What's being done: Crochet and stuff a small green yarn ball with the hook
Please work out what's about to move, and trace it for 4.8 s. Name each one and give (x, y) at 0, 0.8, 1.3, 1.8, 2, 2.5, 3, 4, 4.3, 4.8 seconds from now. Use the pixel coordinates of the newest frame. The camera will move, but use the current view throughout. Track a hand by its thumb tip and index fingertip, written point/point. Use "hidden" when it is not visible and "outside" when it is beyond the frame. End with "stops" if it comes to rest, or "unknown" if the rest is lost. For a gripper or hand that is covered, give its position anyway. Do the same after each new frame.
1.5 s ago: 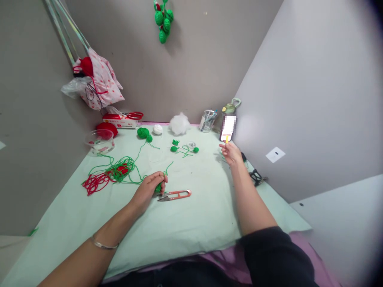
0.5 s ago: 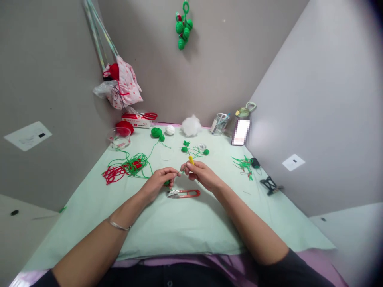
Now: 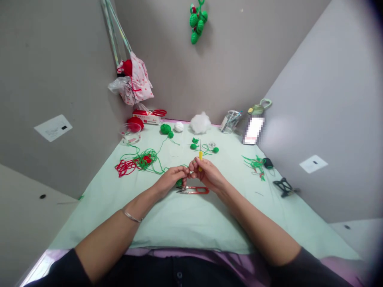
yellow-handled crochet hook: (200, 158) (197, 159) (198, 160) (198, 158) (196, 160) (209, 153) (211, 155) (211, 155) (211, 155) (221, 151)
small green crocheted ball: (179, 183) (180, 189) (180, 189) (180, 189) (179, 192) (184, 177) (184, 170) (185, 173) (186, 172) (182, 172)
left hand: (189, 174)/(188, 177) (194, 178)/(195, 178) (194, 178)/(196, 176) (194, 177)/(197, 179) (195, 181)/(198, 179) (188, 171)/(192, 175) (185, 168)/(186, 168) (189, 173)/(191, 172) (189, 172)/(193, 169) (183, 166)/(188, 173)
right hand: (194, 157)/(195, 168) (191, 160)/(196, 172) (189, 160)/(200, 172) (190, 160)/(200, 173) (188, 163)/(199, 176) (202, 152)/(207, 162) (205, 151)/(208, 159) (205, 150)/(207, 160) (206, 150)/(207, 160) (214, 146)/(214, 156)

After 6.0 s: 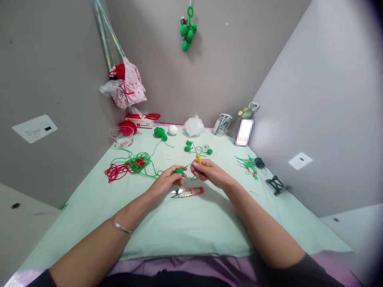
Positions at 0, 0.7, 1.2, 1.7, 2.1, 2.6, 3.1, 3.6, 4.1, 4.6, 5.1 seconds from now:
yellow-handled crochet hook: (199, 160) (200, 158) (200, 158) (198, 159) (200, 158) (202, 156) (202, 158) (225, 149) (210, 140) (165, 136) (210, 133)
small green crocheted ball: (179, 172) (181, 173) (180, 172) (181, 176) (182, 177) (187, 176) (180, 176) (217, 160) (211, 156) stops
small green crocheted ball: (165, 137) (165, 137) (165, 137) (165, 137) (165, 137) (165, 137) (165, 137) (165, 137) (165, 137) (164, 137) (208, 135)
left hand: (184, 174)/(187, 169) (186, 172)/(187, 168) (185, 173)/(186, 168) (187, 176)/(189, 179) (187, 177)/(191, 173) (187, 175)/(189, 173) (185, 172)/(187, 175) (189, 176)/(189, 176) (196, 189)/(196, 188) (184, 175)/(186, 175) (184, 179)/(187, 178)
right hand: (192, 163)/(193, 173) (192, 160)/(193, 170) (192, 161)/(190, 168) (190, 162)/(190, 171) (192, 161)/(191, 169) (195, 159)/(193, 166) (194, 161)/(193, 170) (217, 150)/(216, 158) (204, 143)/(202, 147) (162, 139)/(166, 136) (206, 137)/(204, 136)

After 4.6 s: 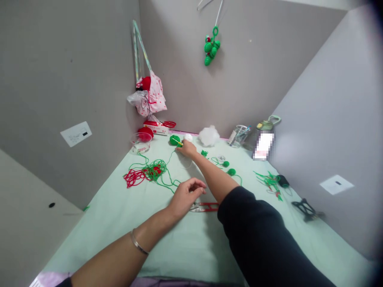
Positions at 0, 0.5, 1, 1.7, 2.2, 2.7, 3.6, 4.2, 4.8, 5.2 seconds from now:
yellow-handled crochet hook: (180, 144) (228, 145) (224, 163) (242, 157) (228, 154) (211, 150) (243, 158) (230, 150) hidden hidden
small green crocheted ball: (232, 171) (232, 171) hidden hidden hidden hidden (234, 165) (231, 160) (228, 157) (228, 157)
small green crocheted ball: (180, 145) (226, 147) hidden hidden hidden hidden (235, 165) hidden hidden hidden
small green crocheted ball: (226, 163) (226, 163) hidden hidden hidden hidden (236, 164) hidden hidden hidden
small green crocheted ball: (203, 159) (203, 159) (203, 159) (203, 159) (203, 159) (203, 159) (227, 164) hidden hidden hidden
left hand: (204, 189)/(205, 189) (205, 193)/(207, 192) (207, 196)/(208, 195) (211, 200)/(210, 199) (210, 199)/(210, 198) (210, 200)/(210, 198) (222, 200)/(222, 215) (220, 202)/(217, 205) (207, 187)/(207, 189) (208, 189)/(207, 190)
right hand: (178, 147)/(181, 144) (224, 149)/(222, 147) (222, 165)/(224, 162) (235, 156)/(240, 157) unknown

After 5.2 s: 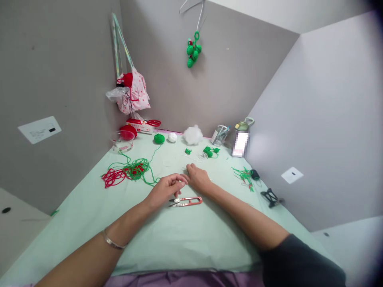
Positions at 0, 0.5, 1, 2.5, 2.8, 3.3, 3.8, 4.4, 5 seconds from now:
yellow-handled crochet hook: hidden hidden (178, 174) hidden (136, 166) (173, 141) (149, 157) (166, 173) (242, 166)
long red yarn strand: (114, 177) (114, 177) (114, 177) (114, 177) (111, 180) (127, 169) (121, 156) (149, 153) (202, 153)
loose tangled green yarn: (136, 169) (136, 169) (149, 179) (145, 167) (136, 172) (160, 156) (157, 166) (165, 158) (165, 158)
small red yarn ball: (139, 168) (139, 168) (139, 168) (139, 168) (148, 166) (157, 163) stops
left hand: (187, 183)/(187, 185) (186, 183)/(188, 183) (153, 173)/(159, 170) (125, 172)/(120, 167) (123, 174)/(122, 171) (122, 165)/(120, 164) (122, 147)/(121, 147) (150, 149)/(152, 148) (141, 146)/(142, 153)
right hand: (186, 171)/(190, 170) (237, 163)/(235, 163) (172, 179)/(171, 177) (166, 153)/(165, 142) (135, 177)/(131, 165) (167, 140)/(168, 138) (138, 162)/(136, 158) (151, 151)/(156, 158) (242, 149)/(245, 154)

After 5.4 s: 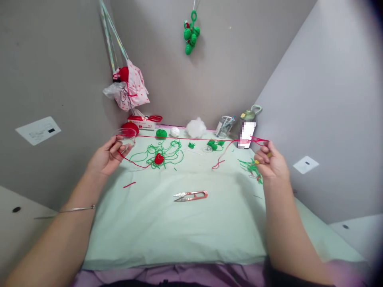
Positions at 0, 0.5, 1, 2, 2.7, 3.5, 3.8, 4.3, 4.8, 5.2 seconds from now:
yellow-handled crochet hook: (263, 159) hidden hidden (231, 165) (218, 166) hidden hidden hidden hidden hidden
long red yarn strand: (200, 140) (199, 170) (200, 170) (182, 158) (196, 169) (176, 169) (176, 169) (176, 169) (176, 169) (184, 178)
left hand: (119, 136)/(120, 141) (137, 149)/(135, 152) (185, 173)/(186, 169) (138, 140)/(135, 138) (199, 167)/(197, 163) unknown
right hand: (266, 138)/(268, 147) (226, 160)/(221, 158) (220, 168)/(216, 169) (222, 158)/(217, 158) (204, 167)/(202, 167) unknown

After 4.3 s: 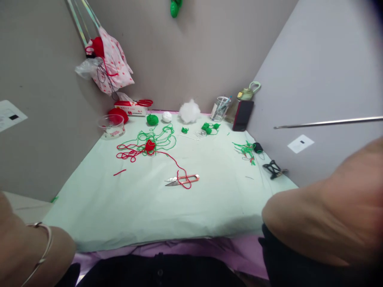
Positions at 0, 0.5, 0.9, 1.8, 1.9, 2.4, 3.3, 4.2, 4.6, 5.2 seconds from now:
yellow-handled crochet hook: hidden hidden hidden (193, 164) (192, 165) (202, 155) (198, 157) (201, 152) (217, 161) (221, 185)
long red yarn strand: (168, 155) (168, 155) (177, 163) (177, 162) (175, 162) (179, 154) (179, 151) (180, 154) (180, 156) (180, 164)

